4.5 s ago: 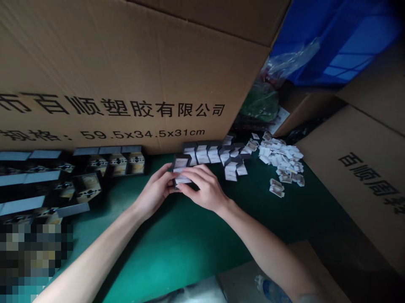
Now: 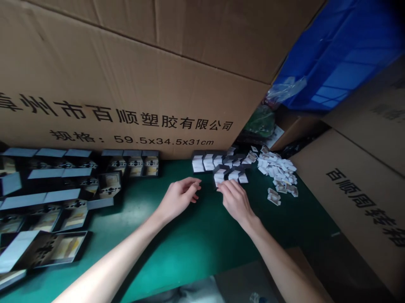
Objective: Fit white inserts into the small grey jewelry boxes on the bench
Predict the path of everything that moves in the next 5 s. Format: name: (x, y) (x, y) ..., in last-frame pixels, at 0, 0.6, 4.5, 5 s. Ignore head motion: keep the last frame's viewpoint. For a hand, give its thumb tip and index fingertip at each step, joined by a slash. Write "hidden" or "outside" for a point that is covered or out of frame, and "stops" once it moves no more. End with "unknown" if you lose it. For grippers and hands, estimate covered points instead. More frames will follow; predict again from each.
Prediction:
small grey jewelry box with yellowish base: (111, 182) (111, 182) (212, 179) (212, 183)
left hand: (199, 181)/(201, 183) (200, 185)/(204, 186) (217, 195)/(214, 198) (207, 176)/(203, 172)

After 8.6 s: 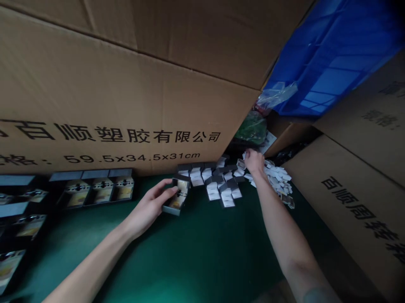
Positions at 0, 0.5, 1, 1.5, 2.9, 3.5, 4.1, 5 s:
white square lid insert: (246, 157) (192, 181) (180, 193) (180, 190) (178, 193) (179, 194) (176, 195) (175, 194)
right hand: (248, 154)/(246, 152) (203, 176)/(200, 167) (188, 194)/(189, 181) (190, 193)/(189, 182) (188, 195)/(180, 192) (189, 196)/(181, 194) (186, 198)/(178, 196) (185, 199)/(180, 199)

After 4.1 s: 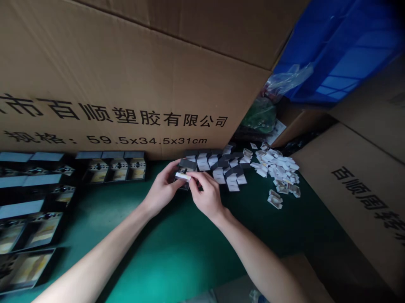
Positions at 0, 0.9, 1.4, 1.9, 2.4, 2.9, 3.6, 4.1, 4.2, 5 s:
small grey jewelry box with yellowish base: (185, 173) (184, 174) (185, 175) (190, 178) (191, 177) (187, 180) stops
white square lid insert: (183, 176) (182, 175) (183, 175) (188, 178) (186, 179) (185, 181) (186, 182) stops
left hand: (189, 177)/(186, 160) (187, 179)/(187, 162) (188, 181)/(191, 167) (188, 183)/(194, 168) (185, 185)/(190, 167) (177, 183)/(187, 170) (178, 180)/(187, 175) (179, 186)/(189, 173) stops
right hand: (192, 178)/(185, 176) (191, 180)/(187, 179) (192, 178)/(194, 174) (189, 178)/(192, 159) (194, 176)/(194, 161) (194, 178)/(186, 167) (194, 180)/(186, 175) stops

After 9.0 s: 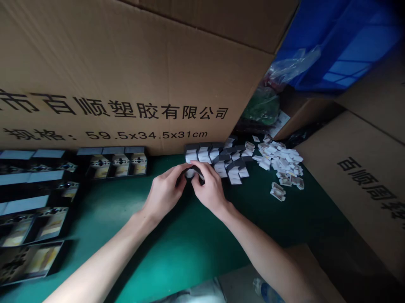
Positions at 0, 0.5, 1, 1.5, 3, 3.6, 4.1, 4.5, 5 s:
small grey jewelry box with yellowish base: (190, 173) (191, 173) (191, 170) (187, 168) (183, 170) (185, 172) (173, 165) (164, 162) (166, 164)
white square lid insert: (190, 173) (189, 173) (189, 170) (185, 166) (186, 165) (188, 169) (175, 161) (166, 159) (167, 160)
small bunch of white inserts: (278, 191) (278, 191) (278, 191) (278, 191) (278, 191) (246, 200) (182, 203) (181, 201) (178, 208)
left hand: (183, 175)/(191, 165) (181, 175)/(190, 165) (182, 174)/(189, 162) (182, 170)/(183, 156) (175, 157)/(190, 161) (178, 158)/(192, 165) (165, 153)/(179, 158) (152, 152)/(167, 152) (155, 152)/(169, 156)
right hand: (198, 174)/(189, 162) (199, 175)/(189, 160) (200, 172)/(191, 159) (196, 175)/(198, 156) (254, 236)/(235, 228) (250, 210)/(245, 202) (183, 192)/(188, 200) (195, 188)/(184, 188) (190, 211)/(184, 208)

